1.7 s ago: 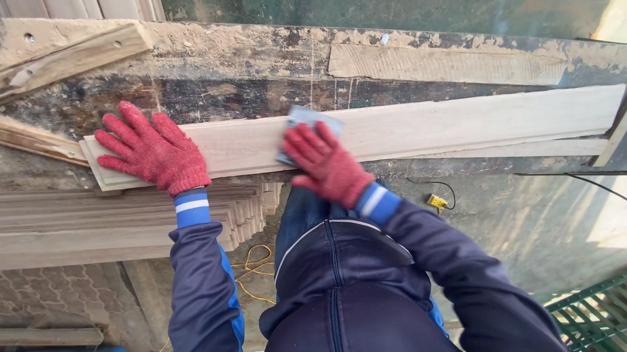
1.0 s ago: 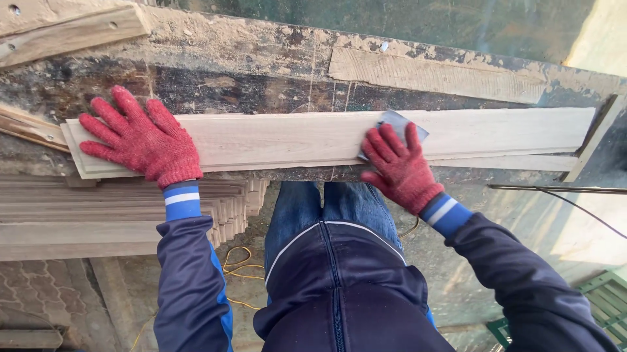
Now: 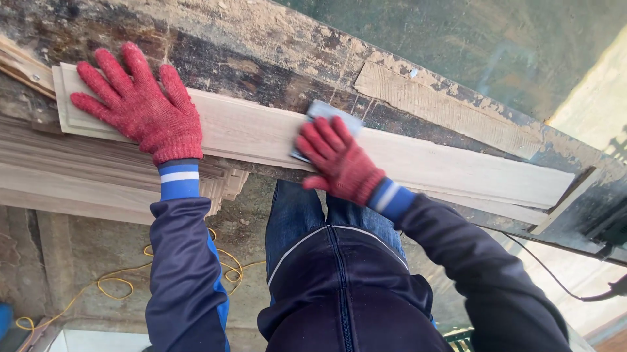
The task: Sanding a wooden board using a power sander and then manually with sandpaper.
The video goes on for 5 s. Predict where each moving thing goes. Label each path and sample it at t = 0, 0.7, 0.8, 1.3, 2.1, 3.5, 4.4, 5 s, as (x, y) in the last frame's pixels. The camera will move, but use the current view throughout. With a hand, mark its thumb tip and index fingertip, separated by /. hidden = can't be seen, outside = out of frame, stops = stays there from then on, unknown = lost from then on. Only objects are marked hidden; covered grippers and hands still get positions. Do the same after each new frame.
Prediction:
long pale wooden board: (318, 144) (300, 145) (306, 143) (354, 151) (411, 162) (404, 162) (374, 155) (365, 153)
blue-grey sandpaper piece: (327, 132) (314, 125) (266, 113) (454, 158) (556, 200) (499, 179) (470, 172) (397, 157)
left hand: (171, 65)/(131, 46) (165, 61)/(122, 42) (166, 62)/(123, 43) (172, 69)/(130, 47) (404, 135)/(395, 106) (419, 139)/(412, 115) (367, 143)/(340, 117) (345, 151)/(313, 124)
right hand: (302, 187)/(297, 135) (285, 184)/(284, 128) (241, 177)/(233, 117) (401, 173)/(436, 145) (515, 188)/(548, 177) (472, 193)/(471, 182) (446, 194)/(441, 183) (381, 182)/(373, 170)

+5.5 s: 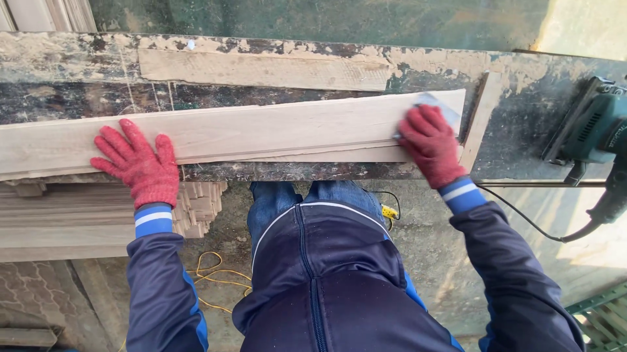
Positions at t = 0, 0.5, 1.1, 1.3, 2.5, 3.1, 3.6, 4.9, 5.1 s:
long pale wooden board: (206, 135) (208, 137) (208, 137) (211, 134) (201, 138) (200, 138) (191, 137) (62, 184) (21, 191)
blue-grey sandpaper piece: (428, 117) (464, 120) (431, 115) (400, 115) (309, 114) (409, 114) (245, 131) outside (32, 169)
left hand: (165, 138)/(122, 122) (165, 144)/(124, 125) (162, 142)/(120, 124) (162, 140)/(119, 123) (163, 141)/(120, 124) (163, 140)/(125, 125) (38, 169)/outside outside outside
right hand: (395, 144)/(392, 127) (430, 143)/(429, 125) (404, 129)/(411, 112) (375, 120)/(381, 119) (284, 130)/(287, 112) (380, 117)/(390, 99) (232, 141)/(228, 124) outside (19, 195)/(7, 146)

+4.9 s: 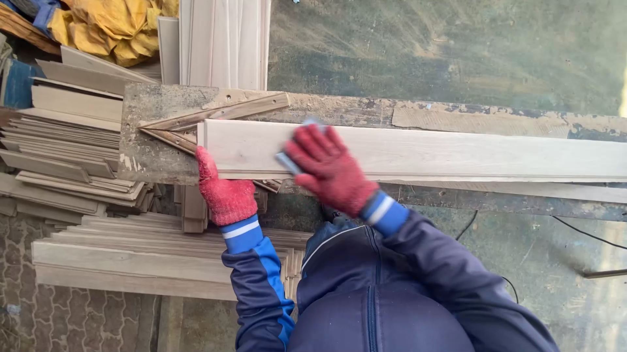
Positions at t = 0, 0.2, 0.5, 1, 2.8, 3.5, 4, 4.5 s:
long pale wooden board: (426, 155) (404, 156) (409, 161) (413, 159) hidden hidden hidden (416, 240)
blue-grey sandpaper piece: (302, 147) (396, 148) (273, 145) (423, 149) (566, 124) outside outside outside
left hand: (196, 154)/(208, 140) (192, 155)/(206, 140) (183, 168)/(205, 144) (183, 167)/(206, 141) unknown
right hand: (291, 183)/(285, 146) (376, 167)/(381, 135) (268, 181)/(260, 144) (406, 171)/(412, 141) (512, 143)/(523, 117) (596, 163)/(606, 139) outside (595, 175)/(538, 181)

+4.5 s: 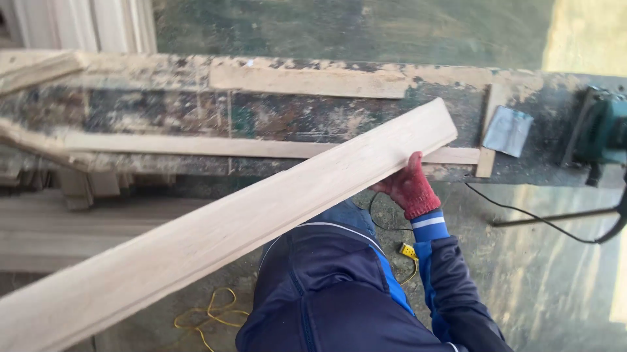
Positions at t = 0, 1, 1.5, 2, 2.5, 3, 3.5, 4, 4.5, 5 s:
long pale wooden board: (245, 220) outside outside outside (21, 345) (57, 305) (61, 296) (61, 296) (61, 296) hidden
left hand: outside (248, 337)/(245, 328) (227, 320)/(225, 317) (141, 328)/(142, 323) (138, 294)/(140, 290) (182, 332)/(182, 328) (187, 335)/(188, 331) (176, 330)/(181, 323) (229, 299)/(229, 288) (366, 300)/(372, 269)
right hand: (423, 144)/(383, 150) outside (377, 310)/(378, 303) (194, 343)/(201, 331) (159, 317)/(167, 305) (199, 284)/(208, 278) (213, 283)/(222, 269) (243, 295)/(250, 286) (320, 315)/(319, 303) outside

